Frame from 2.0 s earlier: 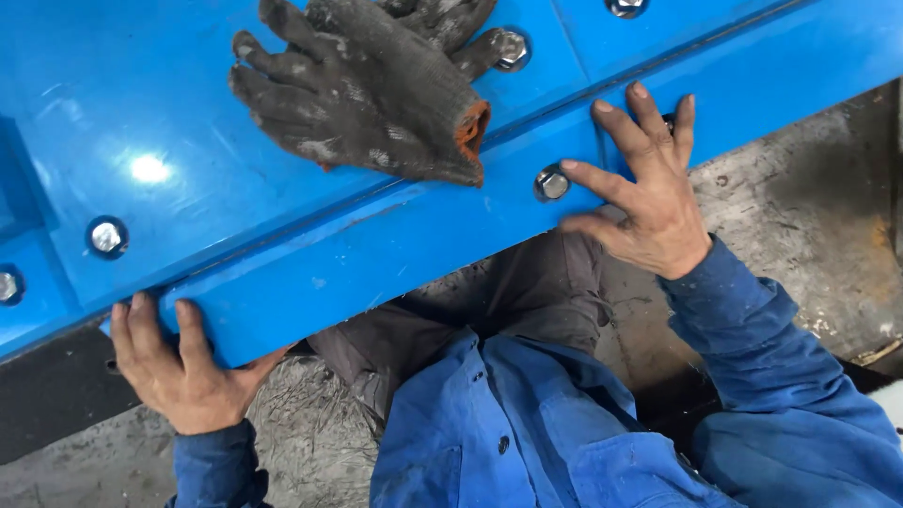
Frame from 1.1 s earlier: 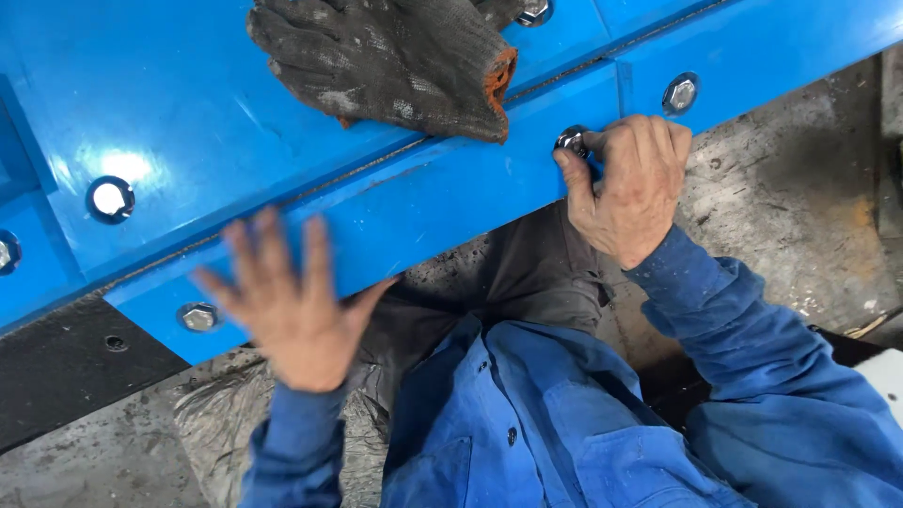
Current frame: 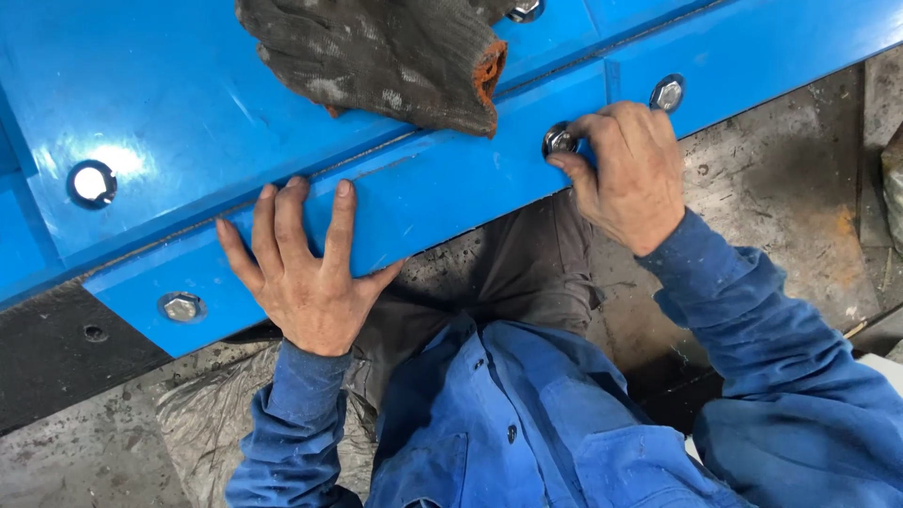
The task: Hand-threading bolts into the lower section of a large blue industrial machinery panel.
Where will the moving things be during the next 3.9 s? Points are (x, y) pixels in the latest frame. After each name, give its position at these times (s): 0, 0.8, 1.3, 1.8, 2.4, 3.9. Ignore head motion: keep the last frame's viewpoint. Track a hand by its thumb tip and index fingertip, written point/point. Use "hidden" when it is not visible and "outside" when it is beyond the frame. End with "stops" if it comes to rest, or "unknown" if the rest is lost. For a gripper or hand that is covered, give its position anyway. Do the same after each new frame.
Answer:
silver hex bolt: (560, 141) (593, 158) (593, 146) (587, 146) (586, 157) (580, 130)
blue plastic strip with two holes: (364, 220) (400, 214) (385, 218) (388, 227) stops
left hand: (404, 256)/(349, 189) (418, 264)/(368, 190) (417, 264)/(357, 192) (416, 277)/(357, 204) stops
right hand: (554, 161)/(573, 132) (602, 186)/(607, 169) (603, 179)/(618, 160) (591, 172)/(607, 155) (591, 167)/(590, 153) (586, 163)/(604, 151)

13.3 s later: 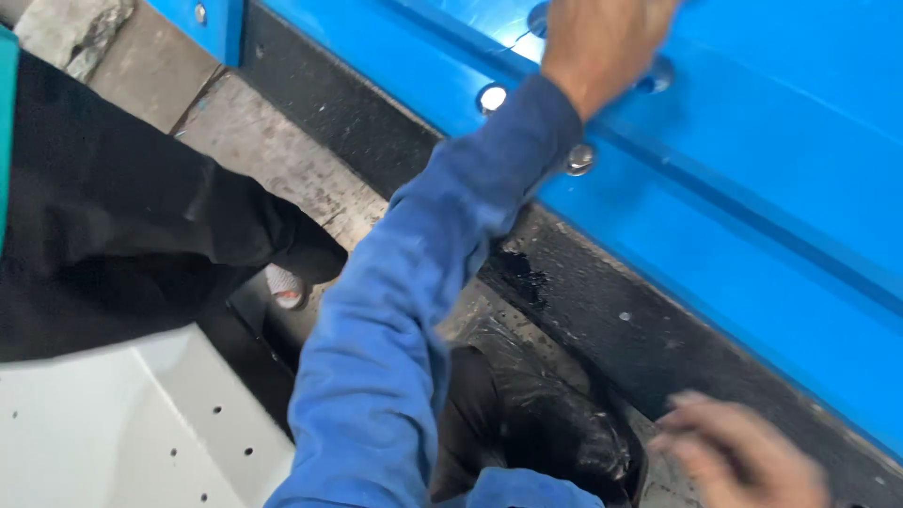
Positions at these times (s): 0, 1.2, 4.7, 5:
silver hex bolt: hidden (748, 274) (707, 282) (682, 217)
right hand: (673, 440)/(679, 404) (726, 281)/(785, 265) (687, 285)/(728, 277) (671, 224)/(708, 199)

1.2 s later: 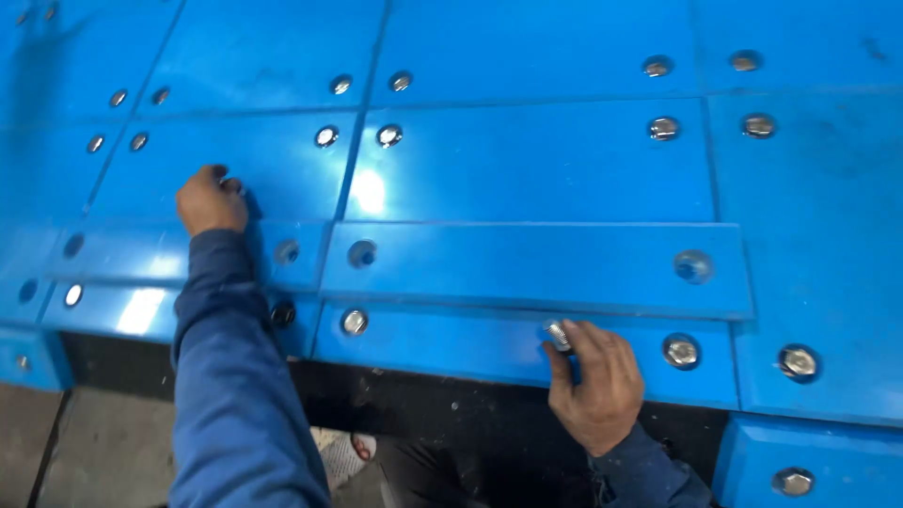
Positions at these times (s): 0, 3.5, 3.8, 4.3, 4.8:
silver hex bolt: (559, 336) (554, 342) (503, 307) (498, 275) (515, 268)
silver hex bolt: (230, 185) hidden hidden hidden (398, 157)
blue plastic strip with two holes: (533, 268) (533, 268) (533, 268) (485, 218) (463, 218)
left hand: (230, 183)/(221, 170) (451, 183)/(457, 162) (405, 165)/(410, 149) (400, 164)/(393, 146) (481, 260)/(478, 168)
right hand: (552, 345)/(573, 323) (543, 351)/(566, 332) (500, 314)/(510, 290) (489, 292)/(499, 270) (507, 280)/(525, 266)

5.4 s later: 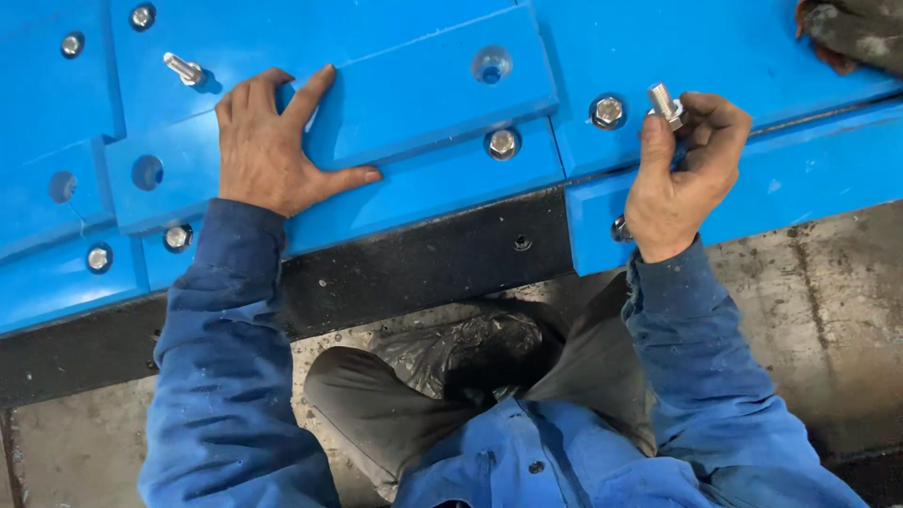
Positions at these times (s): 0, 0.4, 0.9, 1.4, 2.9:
silver hex bolt: (665, 106) (710, 84) (666, 94) (555, 218) (531, 212)
blue plastic strip with two holes: (332, 123) (359, 192) (382, 260) (372, 266) (344, 267)
left hand: (373, 183)/(327, 74) (396, 248)/(367, 152) (427, 290)/(410, 228) (427, 293)/(408, 225) (421, 291)/(386, 222)
right hand: (649, 117)/(682, 108) (700, 99)/(737, 86) (655, 115)/(686, 96) (560, 236)/(568, 216) (521, 225)/(540, 209)

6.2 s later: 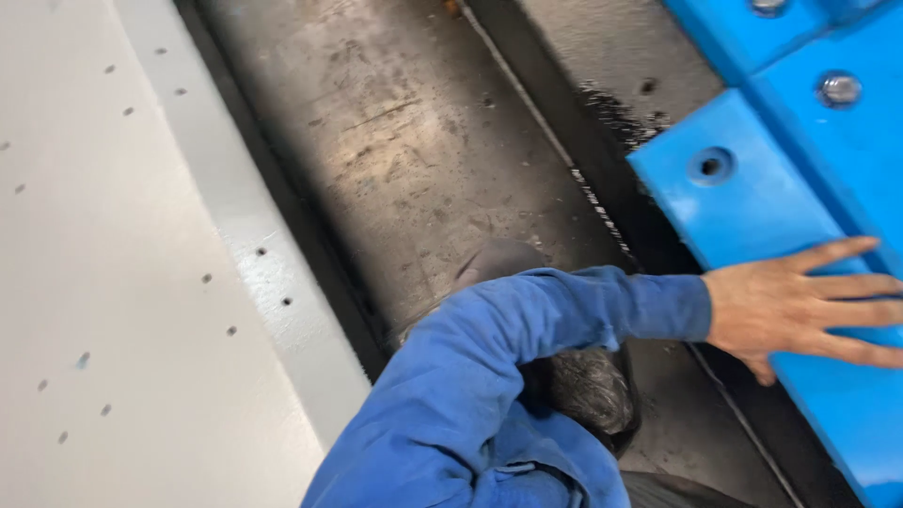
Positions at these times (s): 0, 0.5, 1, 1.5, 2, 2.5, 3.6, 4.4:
blue plastic strip with two holes: (804, 310) (815, 323) (818, 330) (825, 330) (824, 328) (818, 328) (844, 342) (898, 340)
left hand: (762, 380)/outside (751, 377)/outside (755, 379)/outside (759, 380)/outside (753, 376)/(900, 370) (742, 370)/(899, 361) (762, 373)/(902, 322) outside

